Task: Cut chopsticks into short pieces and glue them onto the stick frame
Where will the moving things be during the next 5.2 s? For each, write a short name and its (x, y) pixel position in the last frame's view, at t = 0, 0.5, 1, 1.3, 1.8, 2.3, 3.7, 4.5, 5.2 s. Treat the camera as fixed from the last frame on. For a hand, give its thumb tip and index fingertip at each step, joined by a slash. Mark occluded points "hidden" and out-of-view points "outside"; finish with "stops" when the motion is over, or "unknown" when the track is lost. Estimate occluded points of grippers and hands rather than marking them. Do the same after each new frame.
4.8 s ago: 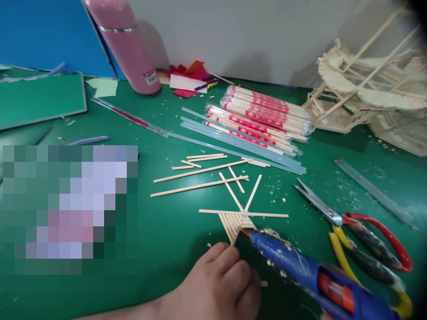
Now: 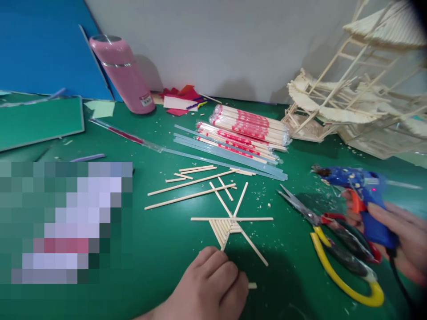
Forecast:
blue hot glue gun: (364, 188) (346, 191) stops
short chopstick piece: (252, 285) (245, 265) (238, 260) (236, 239) (234, 236) (234, 234) stops
left hand: (245, 285)/(246, 283) (234, 271)/(243, 275) (231, 263)/(238, 272) (222, 251)/(234, 246) (222, 244)/(231, 235) (222, 244)/(232, 236) (229, 234)/(235, 237) (232, 234)/(238, 239) (226, 238)/(233, 238)
right hand: (364, 207)/(349, 210) (336, 212)/(337, 205) (249, 257)/(247, 264) (247, 240)/(243, 244) (243, 238)/(239, 239) (243, 236)/(238, 236) (251, 240)/(250, 242) stops

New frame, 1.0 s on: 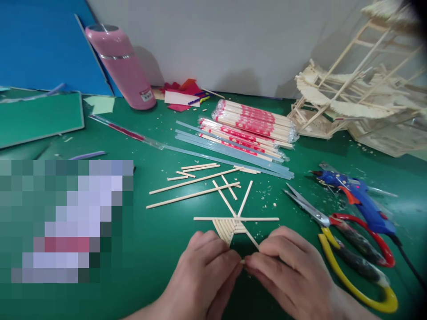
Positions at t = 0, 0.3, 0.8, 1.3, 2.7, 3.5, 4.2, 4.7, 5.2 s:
short chopstick piece: (243, 262) (241, 240) (238, 236) (238, 234) stops
left hand: (235, 266)/(244, 275) (226, 252)/(238, 247) (226, 245)/(236, 236) (226, 245)/(236, 237) (233, 234)/(240, 238) (237, 235)/(243, 240) (230, 239)/(238, 239) (230, 235)/(236, 237) (232, 235)/(234, 242)
right hand: (255, 259)/(252, 267) (252, 241)/(248, 245) (248, 239)/(243, 239) (248, 236)/(242, 237) (256, 241)/(255, 243) (255, 241)/(254, 242) (254, 240)/(256, 241) (254, 237)/(251, 241) (255, 235)/(251, 242)

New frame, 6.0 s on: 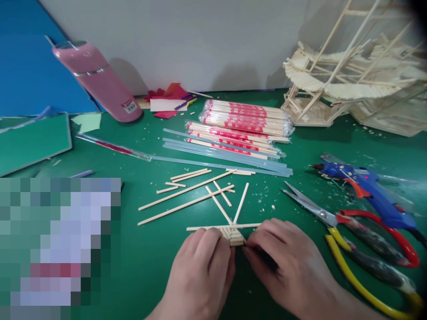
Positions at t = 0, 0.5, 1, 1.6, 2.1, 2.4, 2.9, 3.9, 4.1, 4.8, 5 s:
right hand: (252, 248)/(251, 254) (252, 249)/(252, 254) (251, 249)/(250, 253) (252, 247)/(252, 252) (252, 247)/(252, 252) (252, 247)/(252, 253) (252, 246)/(252, 252) (246, 246)/(242, 242) (246, 245)/(239, 242) (244, 247)/(238, 238) (245, 247)/(238, 246)

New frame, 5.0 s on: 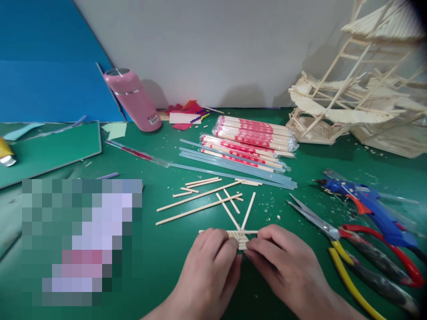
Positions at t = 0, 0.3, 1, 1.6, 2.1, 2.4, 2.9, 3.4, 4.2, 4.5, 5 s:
short chopstick piece: (244, 246) (245, 244) (256, 235) (327, 202) (290, 209) (332, 190) (276, 208) (264, 227) (267, 225) stops
long wooden chopstick: (199, 209) (199, 209) (199, 209) (199, 209) (198, 209) (197, 207) (207, 195) (205, 213) (206, 218) (203, 220) (201, 242)
left hand: (235, 254)/(243, 251) (235, 254)/(242, 248) (235, 256)/(244, 248) (234, 255)/(244, 251) (215, 211)/(217, 204) (211, 200)/(211, 207) (208, 202)/(211, 192) (217, 214)/(227, 206) (224, 221)/(234, 209) (227, 224)/(234, 212) (232, 251)/(241, 239)
right hand: (252, 252)/(246, 251) (253, 251)/(247, 252) (268, 237)/(267, 243) (323, 199)/(322, 213) (301, 208)/(293, 213) (338, 188)/(336, 202) (285, 207)/(284, 214) (273, 224)/(273, 233) (318, 227)/(311, 215) unknown

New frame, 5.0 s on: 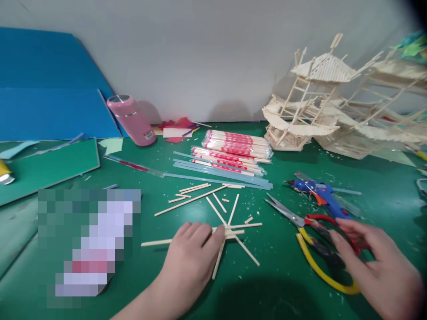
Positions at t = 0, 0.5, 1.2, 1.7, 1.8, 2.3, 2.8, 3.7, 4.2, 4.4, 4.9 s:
long wooden chopstick: (193, 238) (234, 237) (267, 243) (264, 240) (264, 240) (263, 239) (261, 234) (255, 234) stops
left hand: (218, 240)/(225, 231) (232, 238)/(242, 240) (213, 239)/(222, 228) (220, 243)/(225, 231) (221, 243)/(226, 232) (222, 244)/(226, 235) (219, 242)/(225, 234) (212, 238)/(219, 230) (217, 242)/(223, 236) (219, 240)/(224, 235) (218, 238)/(224, 235)
right hand: (336, 234)/(336, 223) (240, 247)/(228, 235) (247, 246)/(241, 249) (247, 242)/(239, 243) (247, 242)/(239, 243) (246, 238)/(238, 241) (248, 238)/(242, 239) (242, 239)/(233, 240) (245, 235)/(237, 238) stops

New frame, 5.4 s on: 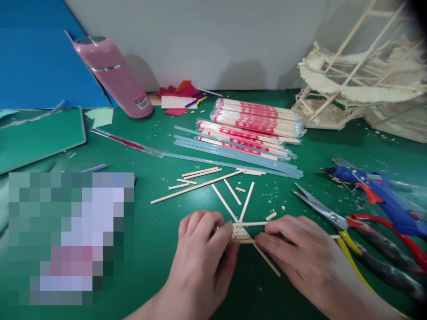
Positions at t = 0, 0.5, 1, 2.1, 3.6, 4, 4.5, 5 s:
red and yellow scissors: (347, 226) (347, 226) (362, 227) (370, 222) stops
right hand: (269, 241)/(254, 240) (278, 242)/(268, 235) (357, 258)/(355, 239) (265, 243)/(255, 241) (266, 240)/(256, 243) (265, 240)/(256, 245) (269, 241)/(255, 245) (264, 245)/(255, 248)

